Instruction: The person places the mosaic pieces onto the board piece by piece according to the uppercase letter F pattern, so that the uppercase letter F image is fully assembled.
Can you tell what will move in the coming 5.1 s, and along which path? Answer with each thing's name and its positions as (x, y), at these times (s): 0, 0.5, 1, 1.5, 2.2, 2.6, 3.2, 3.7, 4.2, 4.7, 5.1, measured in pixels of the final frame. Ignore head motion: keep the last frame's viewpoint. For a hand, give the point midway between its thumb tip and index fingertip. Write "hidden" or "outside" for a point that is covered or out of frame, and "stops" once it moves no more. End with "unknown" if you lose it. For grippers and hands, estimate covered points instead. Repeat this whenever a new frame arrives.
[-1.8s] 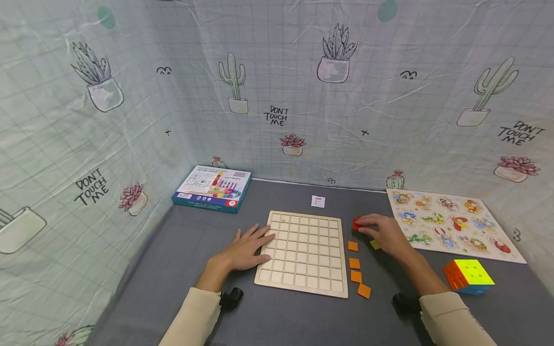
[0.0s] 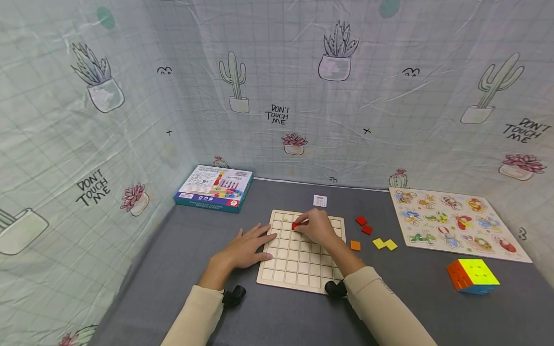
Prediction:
right hand: (292, 228) (293, 228) (294, 228) (294, 229) (314, 222) (341, 217) (364, 225) (365, 230) (365, 232) (366, 226) (361, 224)

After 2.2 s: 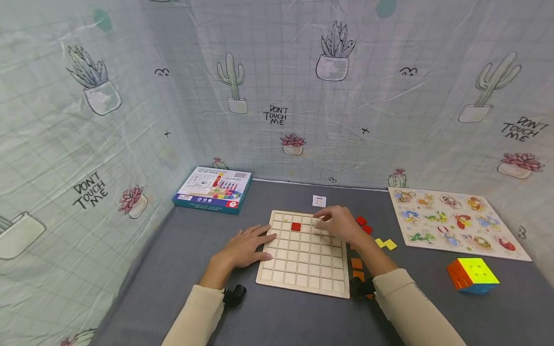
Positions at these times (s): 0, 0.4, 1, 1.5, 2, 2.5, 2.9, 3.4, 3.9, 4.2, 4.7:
red square tile: (368, 230) (368, 230) (368, 230) (367, 230) (365, 229) (363, 223) (360, 223) (333, 224) (308, 226) stops
right hand: (313, 223) (340, 217) (363, 225) (365, 230) (364, 232) (366, 226) (360, 224) (333, 225) (307, 227) (304, 228) (302, 230)

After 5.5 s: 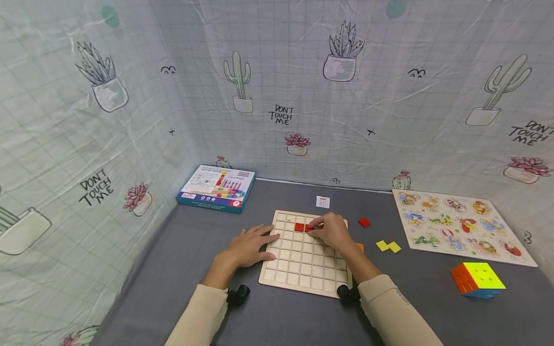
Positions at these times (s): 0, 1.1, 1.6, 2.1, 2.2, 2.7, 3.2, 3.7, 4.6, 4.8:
red square tile: (364, 222) (364, 222) (364, 222) (362, 223) (361, 224) (358, 216) (332, 220) (322, 227) stops
right hand: (307, 231) (335, 217) (358, 222) (361, 224) (360, 224) (357, 216) (333, 222) (320, 229) stops

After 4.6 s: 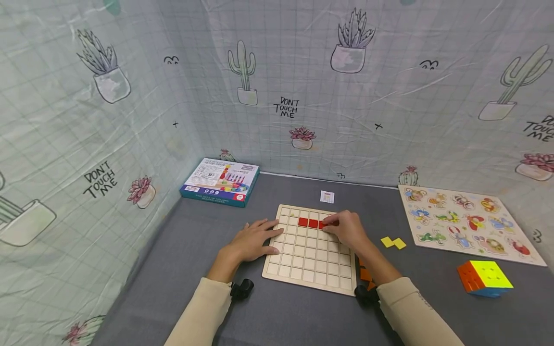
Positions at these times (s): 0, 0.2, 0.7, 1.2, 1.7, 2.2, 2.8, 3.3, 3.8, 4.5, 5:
orange square tile: (363, 243) (363, 243) (363, 243) (363, 243) (363, 243) (363, 243) (363, 243) (362, 243) (352, 233) (321, 234) (306, 231)
right hand: (321, 227) (321, 227) (321, 228) (321, 228) (326, 224) (355, 232) (362, 246) (362, 246) (353, 235) (321, 236) (304, 233)

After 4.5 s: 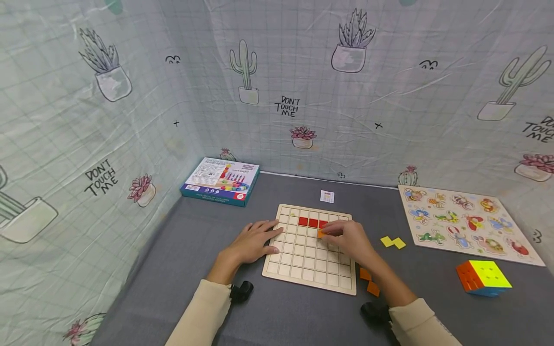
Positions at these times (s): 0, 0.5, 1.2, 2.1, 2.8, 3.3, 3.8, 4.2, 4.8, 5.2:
orange square tile: (321, 234) (305, 230) stops
right hand: (321, 236) (304, 232) (298, 231) (299, 234) (321, 228) (358, 236) (361, 260) (361, 265) (361, 269) (361, 261)

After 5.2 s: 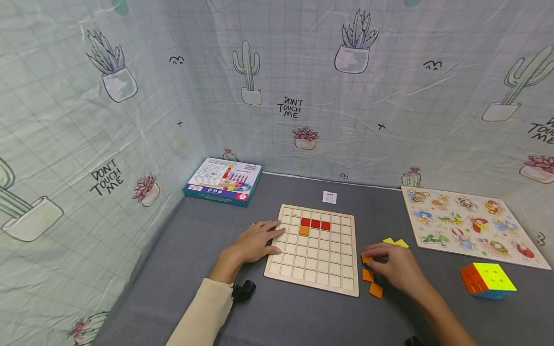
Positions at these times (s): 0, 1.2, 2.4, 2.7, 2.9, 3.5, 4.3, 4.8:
orange square tile: (367, 259) (309, 242) (301, 239) stops
right hand: (363, 261) (307, 244) (300, 242) (300, 242) (300, 242) (301, 243) (340, 251) (361, 274)

